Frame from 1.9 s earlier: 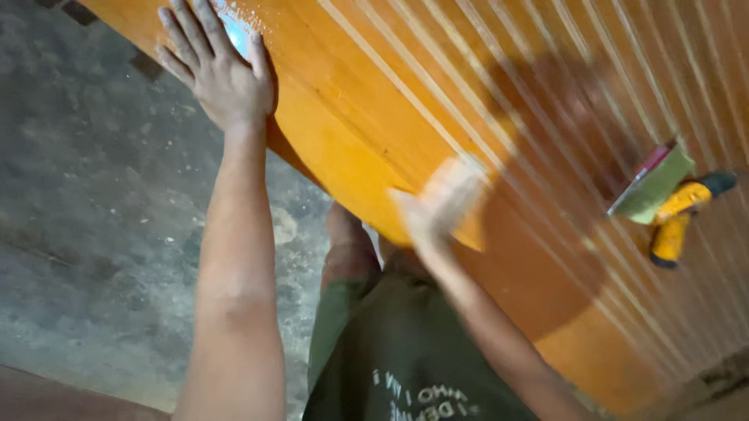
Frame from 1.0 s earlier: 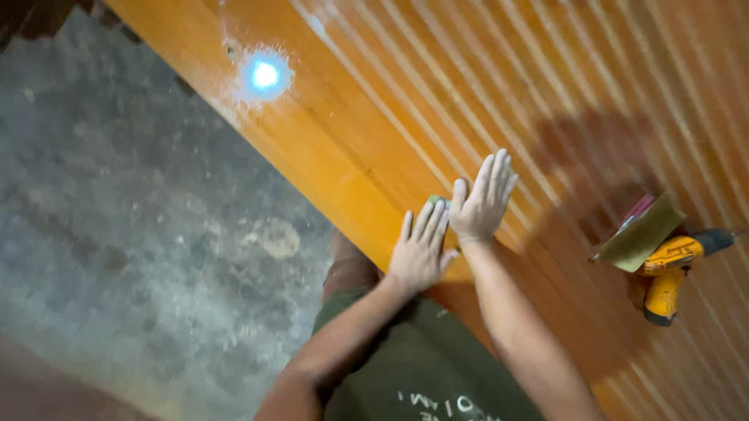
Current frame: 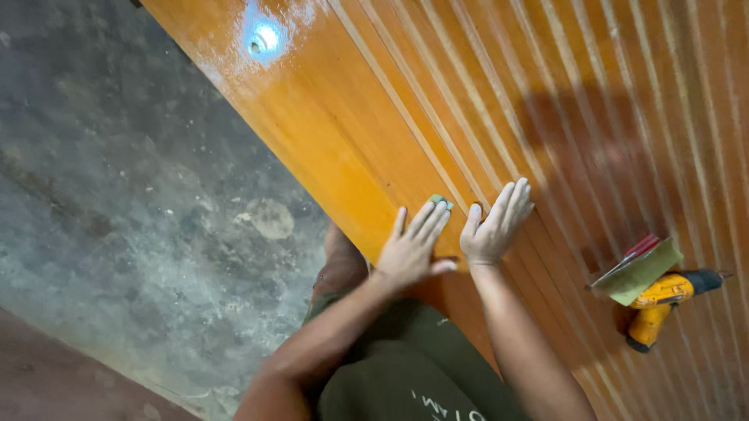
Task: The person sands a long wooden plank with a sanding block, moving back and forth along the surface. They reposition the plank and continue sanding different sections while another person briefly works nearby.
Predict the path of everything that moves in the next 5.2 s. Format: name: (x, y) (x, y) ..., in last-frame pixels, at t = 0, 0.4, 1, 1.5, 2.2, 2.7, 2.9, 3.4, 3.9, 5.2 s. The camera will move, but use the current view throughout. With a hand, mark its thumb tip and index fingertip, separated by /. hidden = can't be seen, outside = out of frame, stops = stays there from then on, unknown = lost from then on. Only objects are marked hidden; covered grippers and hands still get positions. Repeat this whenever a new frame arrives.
small green folded sandpaper block: (440, 205) (358, 78) (416, 191) (403, 226) (376, 173) (372, 169) (361, 159) (334, 170) (400, 222) (413, 256)
left hand: (461, 256)/(452, 194) (400, 127)/(376, 76) (420, 231)/(425, 176) (397, 253)/(393, 200) (376, 218)/(385, 180) (311, 169)/(267, 143) (305, 142)/(259, 111) (311, 73)/(275, 36) (315, 73)/(280, 25) (317, 74)/(305, 10)
right hand: (476, 202)/(514, 180) (472, 202)/(513, 181) (473, 204)/(515, 181) (475, 207)/(516, 186) (475, 204)/(517, 183) (394, 187)/(431, 154) (334, 198)/(368, 156) (307, 217)/(349, 178) (325, 235)/(383, 211) (354, 249)/(415, 261)

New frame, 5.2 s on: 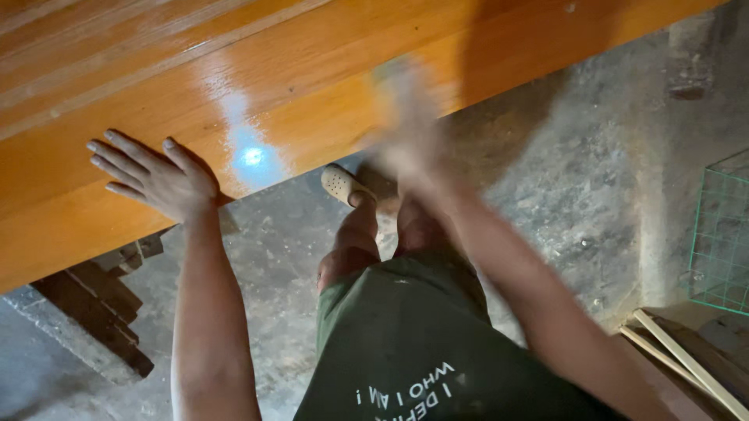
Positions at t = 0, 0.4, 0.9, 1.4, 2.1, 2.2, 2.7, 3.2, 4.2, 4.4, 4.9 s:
small green folded sandpaper block: (394, 74) (497, 18) outside (286, 31) outside outside outside (276, 67) (126, 192) (295, 85) (197, 146)
left hand: (162, 136)/(104, 132) (161, 134)/(99, 130) (160, 135)/(104, 132) (154, 136)/(105, 131) (44, 162)/outside (17, 165)/outside (14, 170)/outside (65, 165)/outside outside outside outside
right hand: (367, 147)/(403, 73) (411, 90)/(468, 17) (348, 26)/outside (294, 123)/(269, 40) (341, 31)/outside (342, 18)/outside (306, 52)/outside (277, 89)/outside (173, 250)/(127, 193) (284, 165)/(253, 102) (223, 214)/(176, 148)

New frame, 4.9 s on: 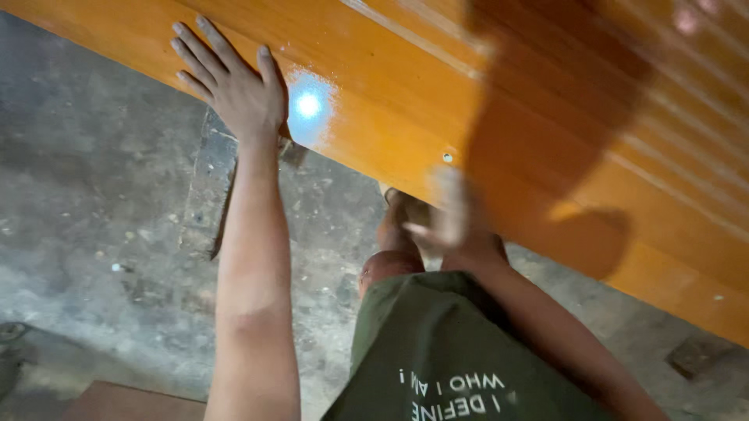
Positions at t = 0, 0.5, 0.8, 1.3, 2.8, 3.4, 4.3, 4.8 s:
small green folded sandpaper block: (446, 180) (393, 127) (506, 131) (573, 168) (652, 80) outside outside outside
left hand: (260, 40)/(195, 8) (254, 43)/(187, 12) (246, 49)/(178, 23) (246, 58)/(178, 31) outside outside outside outside
right hand: (407, 227)/(435, 170) (359, 186)/(387, 124) (411, 152)/(481, 116) (474, 166)/(552, 150) (584, 81)/(635, 75) (698, 111)/outside (527, 29)/outside outside

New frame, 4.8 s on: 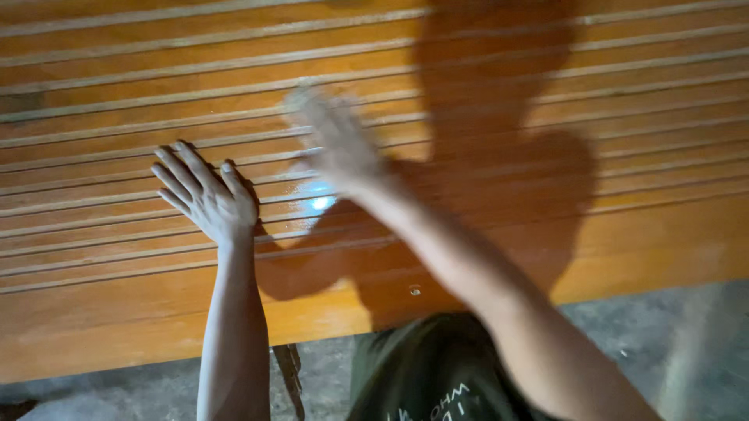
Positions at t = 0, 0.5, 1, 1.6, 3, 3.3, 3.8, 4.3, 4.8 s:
small green folded sandpaper block: (302, 102) (287, 79) (341, 0) outside outside outside outside (335, 32) (424, 28)
left hand: (227, 157)/(175, 140) (233, 165)/(183, 143) (308, 98)/(259, 58) (303, 103)/(253, 65) (307, 109)/(260, 69) (304, 107)/(255, 57) (159, 159)/(97, 154) (152, 167)/(103, 154) (141, 165)/(98, 152)
right hand: (300, 157)/(315, 86) (293, 136)/(303, 58) (328, 66)/outside (250, 54)/outside outside (148, 17)/outside (237, 89)/(246, 23) (277, 107)/(303, 46) (314, 95)/(327, 77)

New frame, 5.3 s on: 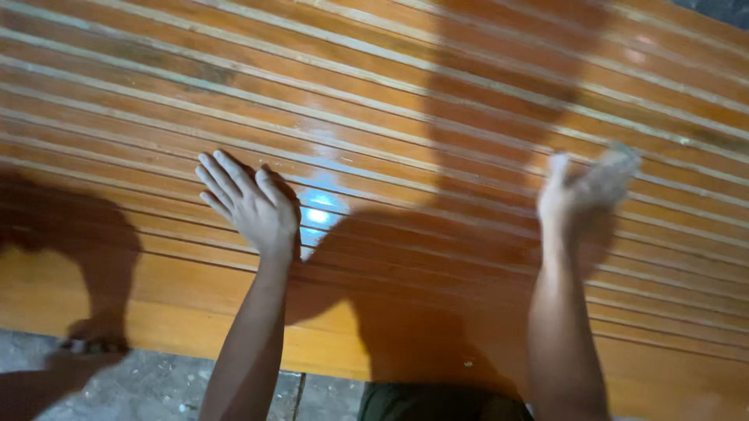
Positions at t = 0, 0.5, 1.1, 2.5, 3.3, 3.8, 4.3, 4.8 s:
small green folded sandpaper block: (621, 160) (413, 77) (513, 134) (587, 248) (347, 192) (413, 185) (405, 179) (493, 185)
left hand: (259, 171)/(218, 153) (258, 174)/(219, 153) (254, 171)/(207, 154) (506, 260)/(505, 228) (376, 190)/(356, 162) (430, 221)/(413, 189) (448, 207)/(417, 175) (518, 217)/(517, 171)
right hand: (544, 148)/(588, 142) (371, 129)/(397, 76) (447, 173)/(508, 126) (547, 259)/(606, 255) (614, 199)/(664, 180) (634, 204)/(678, 185) (640, 209)/(685, 187) (645, 210)/(694, 193)

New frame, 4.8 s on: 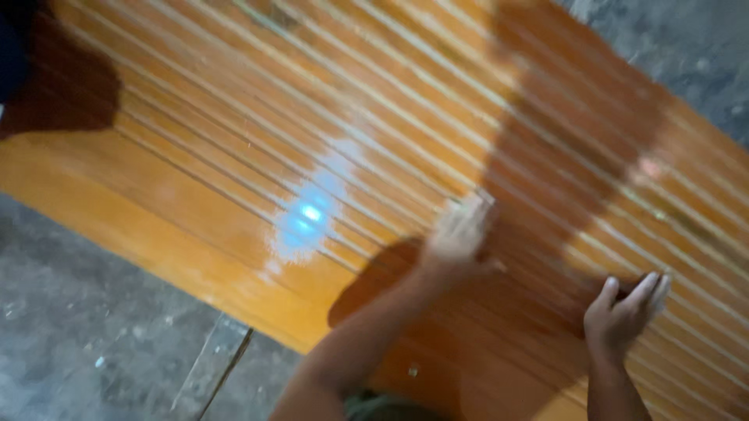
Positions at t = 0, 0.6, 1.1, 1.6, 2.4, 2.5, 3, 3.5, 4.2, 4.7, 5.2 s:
small green folded sandpaper block: (479, 202) (490, 218) (499, 336) (477, 310) (228, 143) (227, 153) (222, 227) (240, 255) (227, 269) (218, 228) (210, 186)
left hand: (493, 241)/(503, 193) (494, 247)/(511, 212) (497, 341)/(492, 306) (494, 370)/(479, 306) (300, 181)/(265, 150) (258, 153)/(198, 133) (292, 239)/(240, 227) (293, 258)/(248, 244) (296, 280)/(242, 259) unknown
right hand: (611, 277)/(658, 273) (611, 275)/(659, 271) (613, 265)/(659, 264) (607, 265)/(657, 263) (613, 270)/(656, 264) (620, 269)/(667, 261) (628, 263)/(672, 259) (624, 249)/(667, 247) (405, 251)/(441, 214) (417, 261)/(450, 225) (421, 267)/(452, 232)

